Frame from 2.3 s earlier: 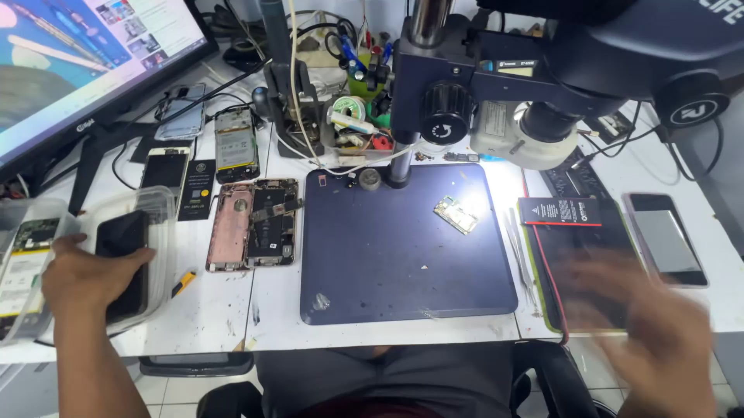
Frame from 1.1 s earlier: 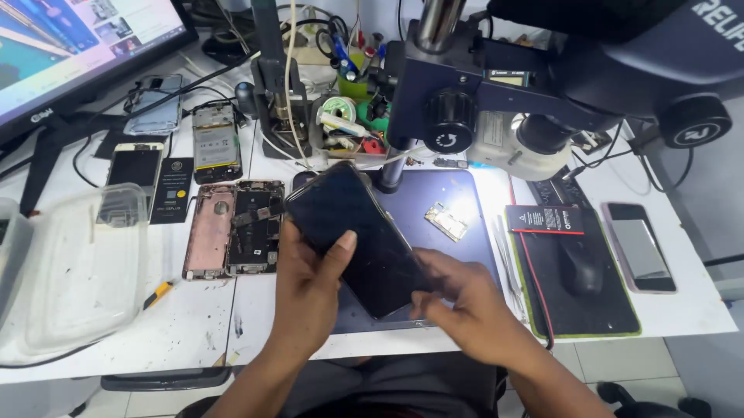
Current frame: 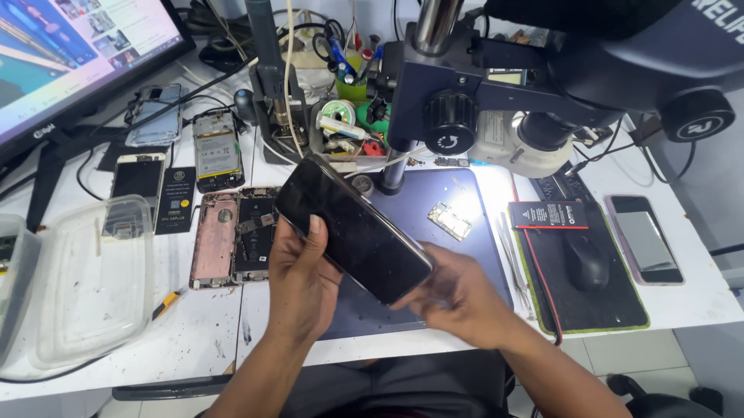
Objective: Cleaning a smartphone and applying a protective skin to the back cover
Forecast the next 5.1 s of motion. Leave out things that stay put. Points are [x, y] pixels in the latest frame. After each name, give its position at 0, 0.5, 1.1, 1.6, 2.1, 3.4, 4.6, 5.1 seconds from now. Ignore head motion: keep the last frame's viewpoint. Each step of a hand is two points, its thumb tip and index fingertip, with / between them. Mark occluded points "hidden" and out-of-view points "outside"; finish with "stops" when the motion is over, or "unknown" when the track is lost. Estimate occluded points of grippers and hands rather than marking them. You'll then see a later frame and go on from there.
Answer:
white Oppo smartphone: [355, 230] [346, 244] [343, 260] [341, 268] [355, 265] [365, 278] stops
clear phone case: [357, 229] [349, 244] [347, 242] [451, 197] [443, 217] stops
left hand: [321, 218]/[319, 187] [341, 234]/[320, 212] [365, 244]/[364, 226] [313, 242]/[390, 222] [316, 231]/[403, 237] [317, 227]/[400, 242] [311, 230]/[387, 231] [312, 230]/[387, 232]
right hand: [415, 306]/[395, 268] [405, 288]/[394, 261] [408, 280]/[397, 257] [507, 214]/[519, 228] [491, 207]/[502, 185] [413, 314]/[415, 270] [410, 316]/[408, 281] [410, 314]/[412, 276]

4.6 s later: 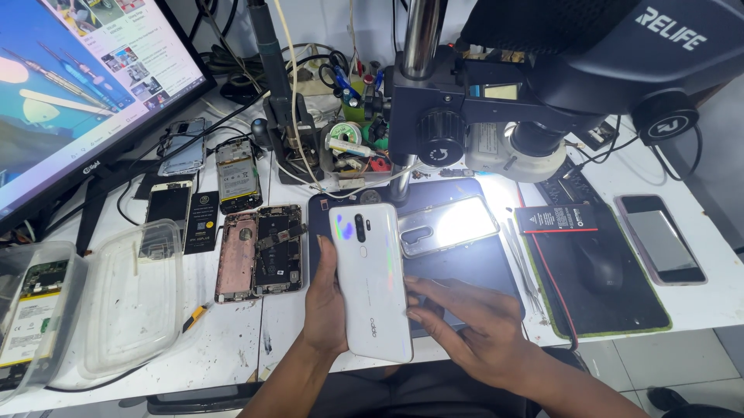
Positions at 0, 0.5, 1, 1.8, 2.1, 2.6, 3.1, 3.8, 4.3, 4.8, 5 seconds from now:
white Oppo smartphone: [371, 282] [372, 282] [370, 277] [363, 266] [361, 268] [365, 269] [363, 268] [363, 268] [381, 268] stops
left hand: [323, 241]/[393, 238] [323, 240]/[392, 240] [316, 242]/[399, 236] [372, 256]/[364, 243] [369, 256]/[362, 236] [372, 257]/[363, 232] [372, 258]/[361, 233] [371, 258]/[360, 235] [374, 255]/[370, 224] [379, 261]/[373, 225] [377, 261]/[371, 224]
right hand: [413, 314]/[409, 281] [413, 312]/[413, 277] [415, 300]/[404, 253] [397, 313]/[392, 283] [399, 309]/[397, 279] [400, 311]/[399, 280] [398, 311]/[398, 279] [398, 310]/[399, 280] [422, 270]/[409, 255] [426, 267]/[415, 251] [425, 268]/[414, 245]

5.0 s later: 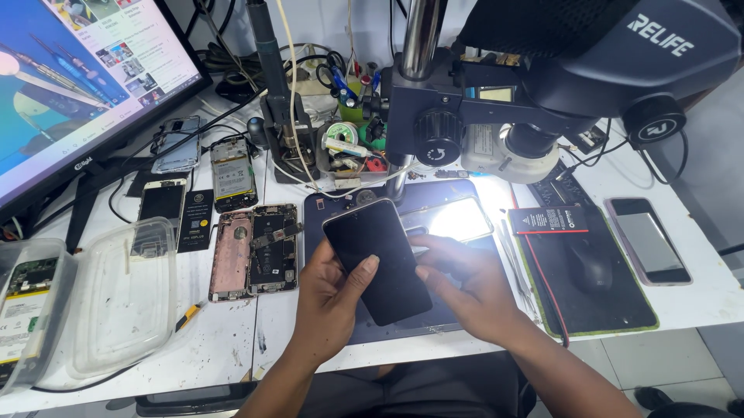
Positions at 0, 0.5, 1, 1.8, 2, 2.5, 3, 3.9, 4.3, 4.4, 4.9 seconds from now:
white Oppo smartphone: [377, 261] [375, 263] [374, 265] [394, 237] stops
left hand: [374, 260]/[369, 224] [372, 260]/[366, 224] [371, 260]/[364, 224] [372, 266]/[367, 241] [372, 265]/[374, 246] [375, 272]/[366, 241] [373, 269]/[367, 244] [374, 269]/[364, 241] [371, 269]/[362, 240] [373, 270]/[364, 241] [373, 270]/[373, 241]
right hand: [422, 268]/[410, 245] [420, 274]/[415, 252] [419, 274]/[413, 247] [419, 265]/[423, 259] [419, 265]/[427, 271] [420, 263]/[431, 270] [419, 269]/[425, 262] [423, 266]/[427, 264] [425, 273]/[417, 234] [425, 275]/[424, 236] [421, 273]/[415, 240]

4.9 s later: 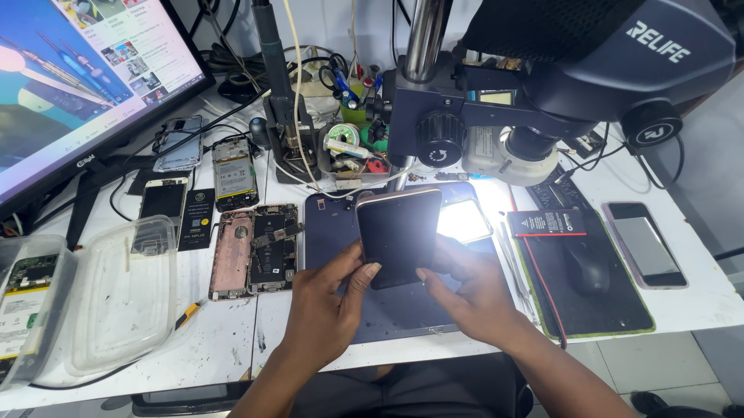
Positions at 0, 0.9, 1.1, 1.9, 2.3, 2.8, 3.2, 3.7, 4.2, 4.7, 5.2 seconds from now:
white Oppo smartphone: [399, 239] [392, 270] [390, 272] [371, 275] [377, 262] [371, 257] [373, 261] [380, 274] [385, 271] [387, 276] [384, 279]
left hand: [374, 268]/[374, 240] [397, 280]/[363, 227] [409, 285]/[369, 238] [379, 289]/[347, 219] [341, 260]/[336, 231] [337, 258]/[334, 229] [347, 262]/[342, 237] [347, 254]/[341, 253] [320, 236]/[323, 251] [377, 314]/[365, 246] [378, 314]/[364, 257]
right hand: [421, 272]/[415, 240] [399, 290]/[404, 280] [394, 290]/[386, 285] [390, 323]/[385, 265] [391, 311]/[428, 234] [439, 262]/[430, 234] [443, 260]/[431, 240] [459, 266]/[441, 243] [462, 247]/[438, 237] [421, 254]/[416, 252] [426, 257]/[420, 245]

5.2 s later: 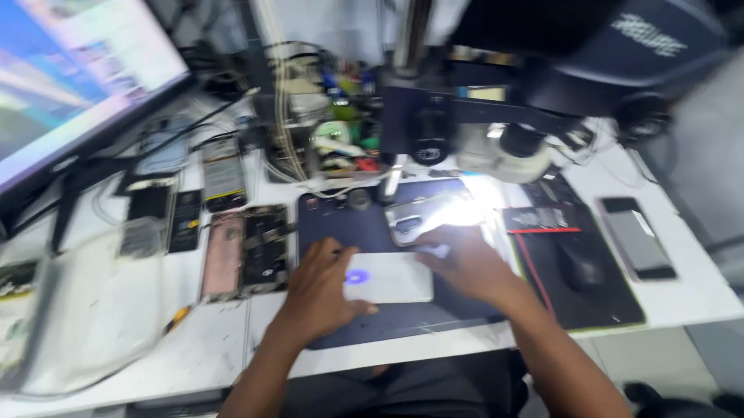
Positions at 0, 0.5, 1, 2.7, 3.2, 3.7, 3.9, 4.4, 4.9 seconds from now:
white Oppo smartphone: [378, 278] [388, 280] [388, 278] hidden [387, 248] [384, 268] [390, 260] [337, 208] [337, 214]
green plastic sheet: hidden hidden hidden hidden hidden [425, 275] [380, 209] [428, 210] [431, 183]
left hand: [372, 313]/[357, 255] [384, 313]/[358, 267] [385, 313]/[358, 270] unknown
right hand: [420, 254]/[414, 242] [410, 273]/[404, 250] [410, 278]/[405, 252] unknown

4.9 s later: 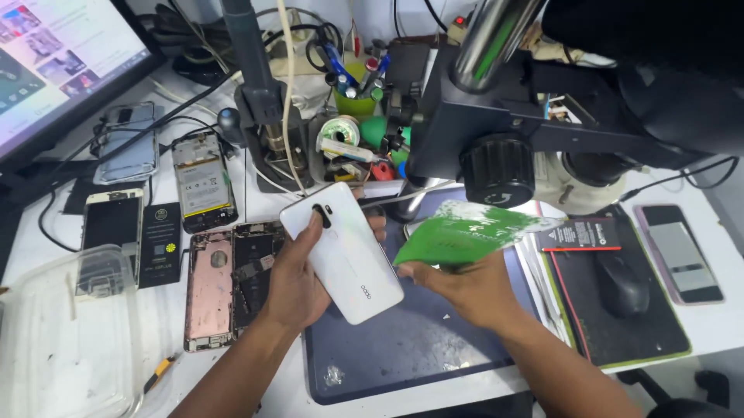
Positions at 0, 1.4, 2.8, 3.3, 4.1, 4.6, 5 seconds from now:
white Oppo smartphone: [343, 252] [335, 273] [339, 279] [337, 278] [340, 280] [344, 281] [337, 274]
green plastic sheet: [471, 235] [426, 239] [423, 226] [409, 225] [414, 219] [399, 230] [406, 227]
left hand: [319, 211]/[357, 204] [333, 252]/[352, 229] [346, 251]/[358, 235] [339, 249]/[355, 238] [344, 249]/[357, 240] [345, 247]/[350, 246] [339, 240]/[343, 239]
right hand: [402, 266]/[408, 258] [375, 273]/[380, 255] [368, 285]/[371, 272] [366, 294]/[368, 282] [368, 286]/[372, 277] [373, 305]/[378, 294] [378, 297]/[383, 296]

